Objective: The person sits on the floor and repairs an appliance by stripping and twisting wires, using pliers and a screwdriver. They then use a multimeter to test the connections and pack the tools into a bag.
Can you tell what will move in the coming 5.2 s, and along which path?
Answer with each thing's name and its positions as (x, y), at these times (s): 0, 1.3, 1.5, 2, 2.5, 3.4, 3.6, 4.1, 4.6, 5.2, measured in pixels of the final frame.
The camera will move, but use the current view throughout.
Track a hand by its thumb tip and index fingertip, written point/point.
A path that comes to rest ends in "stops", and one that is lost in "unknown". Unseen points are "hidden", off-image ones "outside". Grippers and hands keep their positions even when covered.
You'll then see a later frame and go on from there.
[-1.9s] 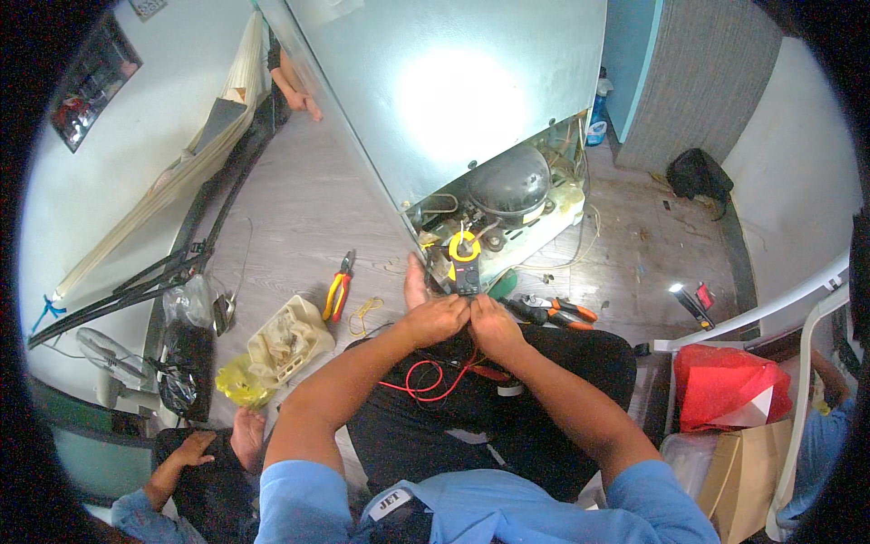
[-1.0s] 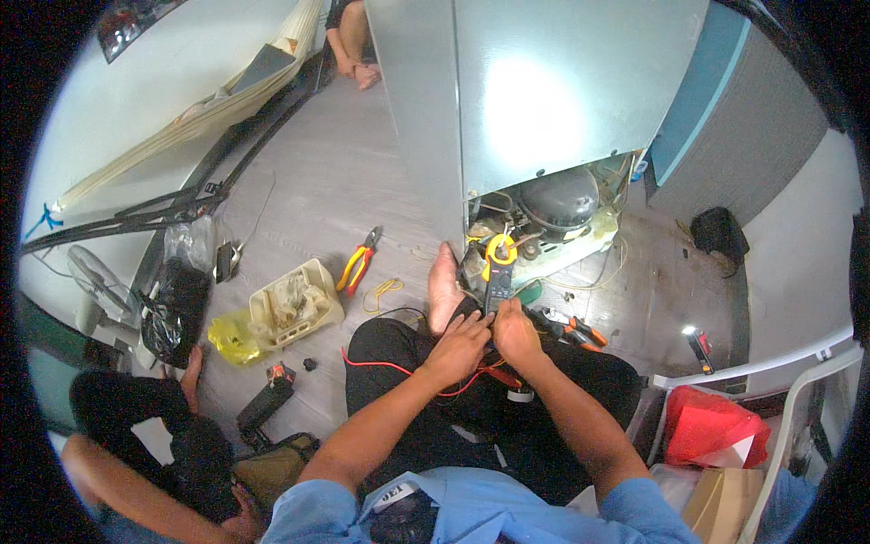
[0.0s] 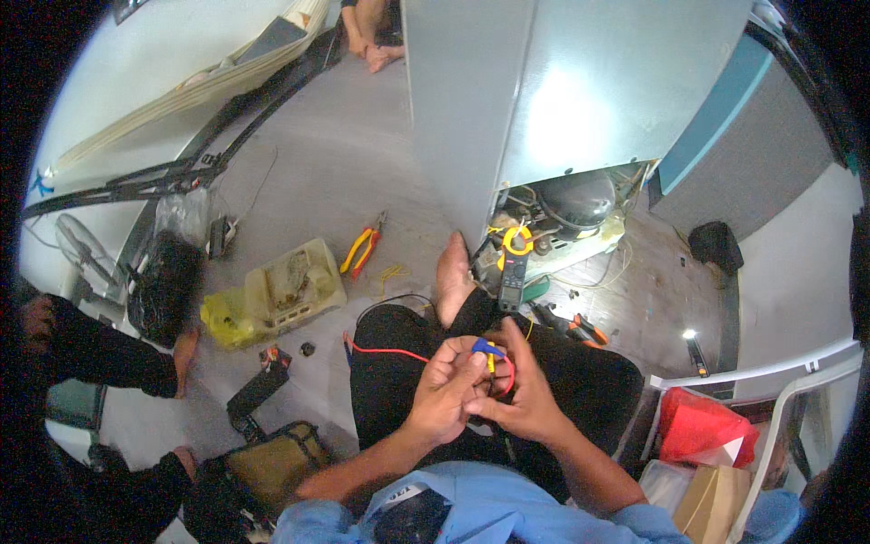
red and black multimeter test leads: (489, 362) (378, 342) (292, 274) (133, 205) (252, 355) (432, 402) (432, 387) (439, 377) (453, 367) (454, 361)
left hand: (477, 355)/(478, 341) (341, 371)/(355, 376) (235, 264)/(282, 298) unknown
right hand: (476, 386)/(503, 327) (419, 312)/(417, 303) (370, 244)/(367, 238) (328, 278)/(332, 284) (426, 388)/(439, 379) (463, 398)/(453, 381) (453, 396)/(440, 373) (451, 364)/(446, 346) (468, 355)/(460, 341) (461, 374)/(470, 338)

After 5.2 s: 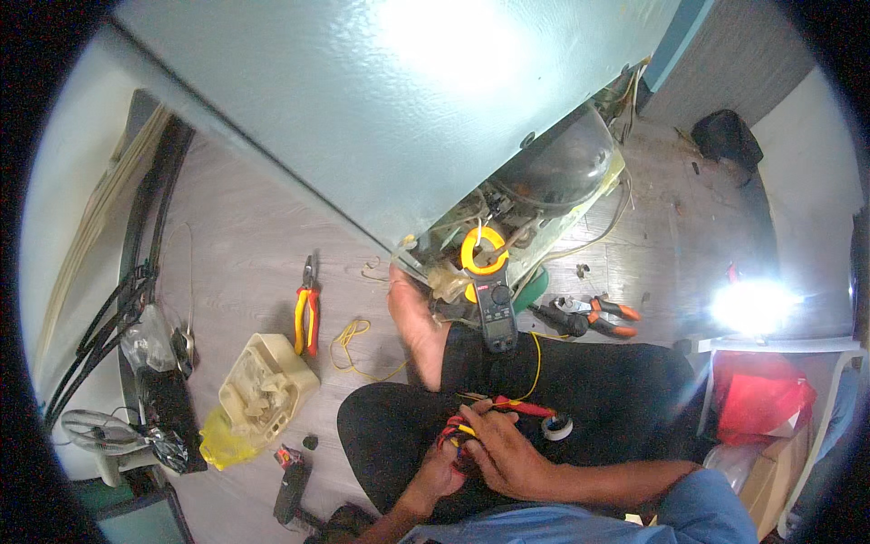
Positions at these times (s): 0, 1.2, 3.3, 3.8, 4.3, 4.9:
red and black multimeter test leads: (457, 434) (462, 419) (464, 433) (463, 430) (413, 464) (291, 471)
left hand: (442, 437)/(479, 406) (463, 415)/(479, 398) (441, 420)/(483, 400) (464, 423)/(480, 411) (404, 455)/(417, 451) (301, 485)/(286, 476)
right hand: (469, 447)/(465, 407) (478, 427)/(469, 398) (543, 408)/(556, 413) (551, 391)/(562, 399) (584, 345)/(589, 347) (577, 348)/(581, 356)

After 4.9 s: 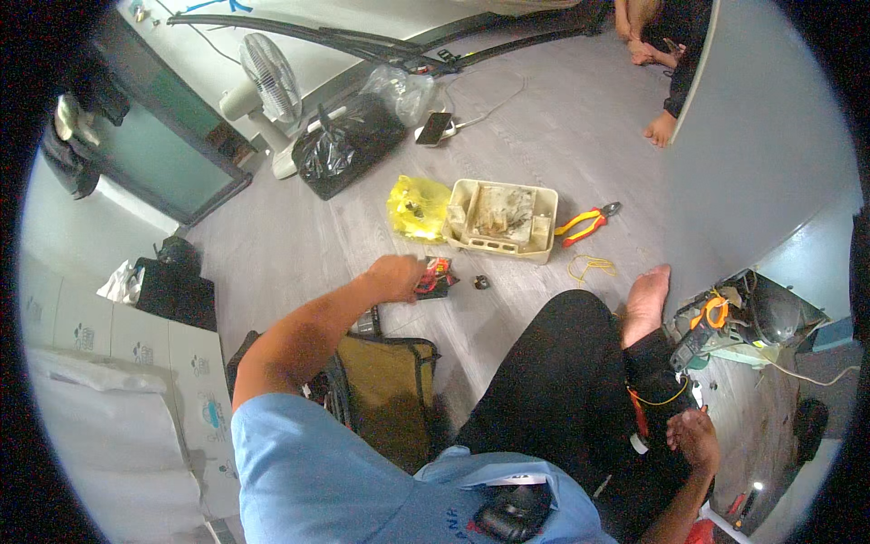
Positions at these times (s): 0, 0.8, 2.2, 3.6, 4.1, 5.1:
red and black multimeter test leads: (430, 279) (536, 358) (545, 351) (553, 337) (572, 346) (568, 352)
black zippered meter case: (424, 287) (582, 377) (580, 375) (584, 373) (602, 381) (601, 383)
left hand: (423, 294)/(417, 276) (563, 354)/(564, 357) (560, 348)/(544, 319) (538, 392)/(548, 331) (566, 366)/(582, 343) (562, 365)/(566, 356)
right hand: (681, 417)/(672, 427) (586, 373)/(595, 371) (610, 389)/(608, 386) (608, 392)/(613, 383) (616, 396)/(615, 390) (680, 317)/(697, 344)

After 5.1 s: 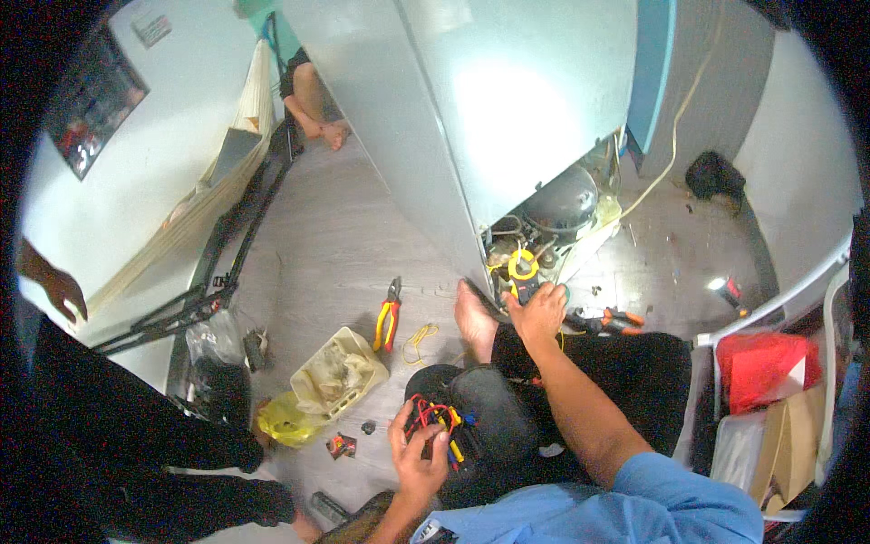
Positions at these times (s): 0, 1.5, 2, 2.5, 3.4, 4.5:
red and black multimeter test leads: (439, 424) (448, 447) (452, 412) (455, 408) hidden (450, 384)
yellow-jawed clamp meter: (525, 279) (440, 413) (442, 445) (438, 431) (420, 404) (463, 419)
black zippered meter case: (478, 419) (469, 408) (476, 419) (479, 417) (453, 413) (468, 405)
left hand: (445, 435)/(440, 428) (426, 444)/(419, 413) (425, 428)/(396, 414) (472, 442)/(417, 403) (434, 418)/(445, 397) (465, 425)/(451, 402)
right hand: (509, 296)/(544, 292) (433, 431)/(463, 406) (462, 433)/(478, 404) (517, 420)/(510, 403) (461, 464)/(455, 391) (481, 442)/(485, 427)

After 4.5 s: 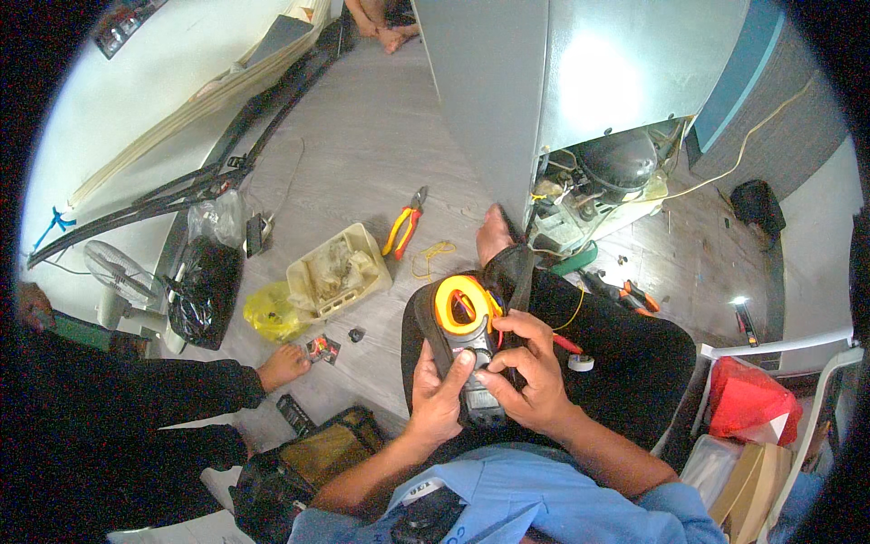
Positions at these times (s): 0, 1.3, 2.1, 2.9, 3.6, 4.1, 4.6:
black zippered meter case: (478, 333) (471, 332) (470, 336) (450, 329) (469, 357) (526, 372) (429, 276)
left hand: (470, 354)/(460, 326) (468, 355)/(453, 332) (468, 362)/(447, 329) (427, 332)/(439, 315) (450, 387)/(461, 336) (451, 345)/(517, 309) (396, 259)/(440, 241)
right hand: (482, 378)/(492, 362) (482, 371)/(490, 352) (488, 369)/(501, 329) (453, 416)/(452, 362) (509, 347)/(519, 349) (506, 293)/(529, 290) (517, 302)/(523, 295)

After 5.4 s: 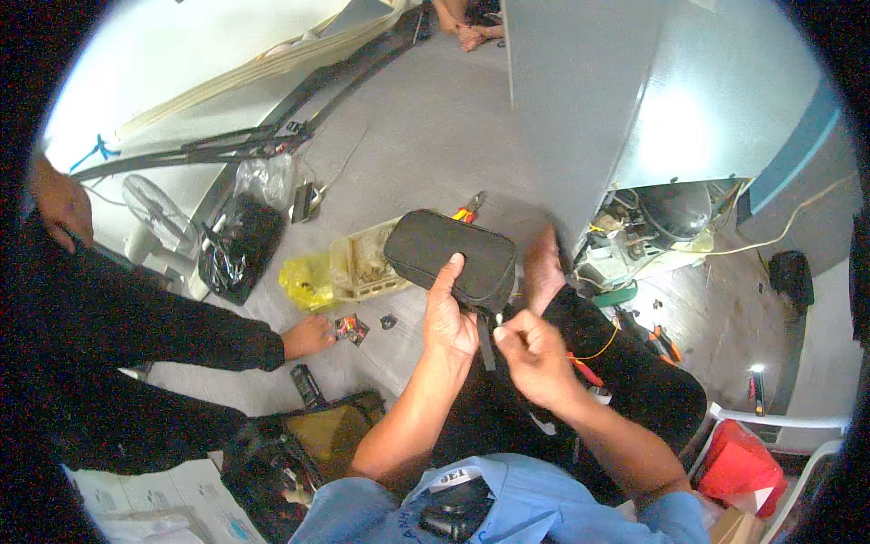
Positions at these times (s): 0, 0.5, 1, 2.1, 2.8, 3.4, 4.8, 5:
black zippered meter case: (451, 257) (472, 271) (510, 311) (478, 295) (508, 322) (546, 353) (496, 301) (362, 315)
left hand: (458, 261)/(468, 253) (451, 273)/(478, 264) (475, 329)/(510, 297) (437, 283)/(477, 267) (475, 300)/(512, 302) (517, 324)/(559, 337) (480, 281)/(503, 274) (370, 322)/(358, 295)
right hand: (502, 329)/(506, 335) (518, 309)/(513, 324) (552, 257)/(551, 267) (517, 349)/(529, 343) (543, 343)/(545, 334) (590, 376)/(582, 356) (525, 387)/(533, 370) (569, 338)/(576, 324)

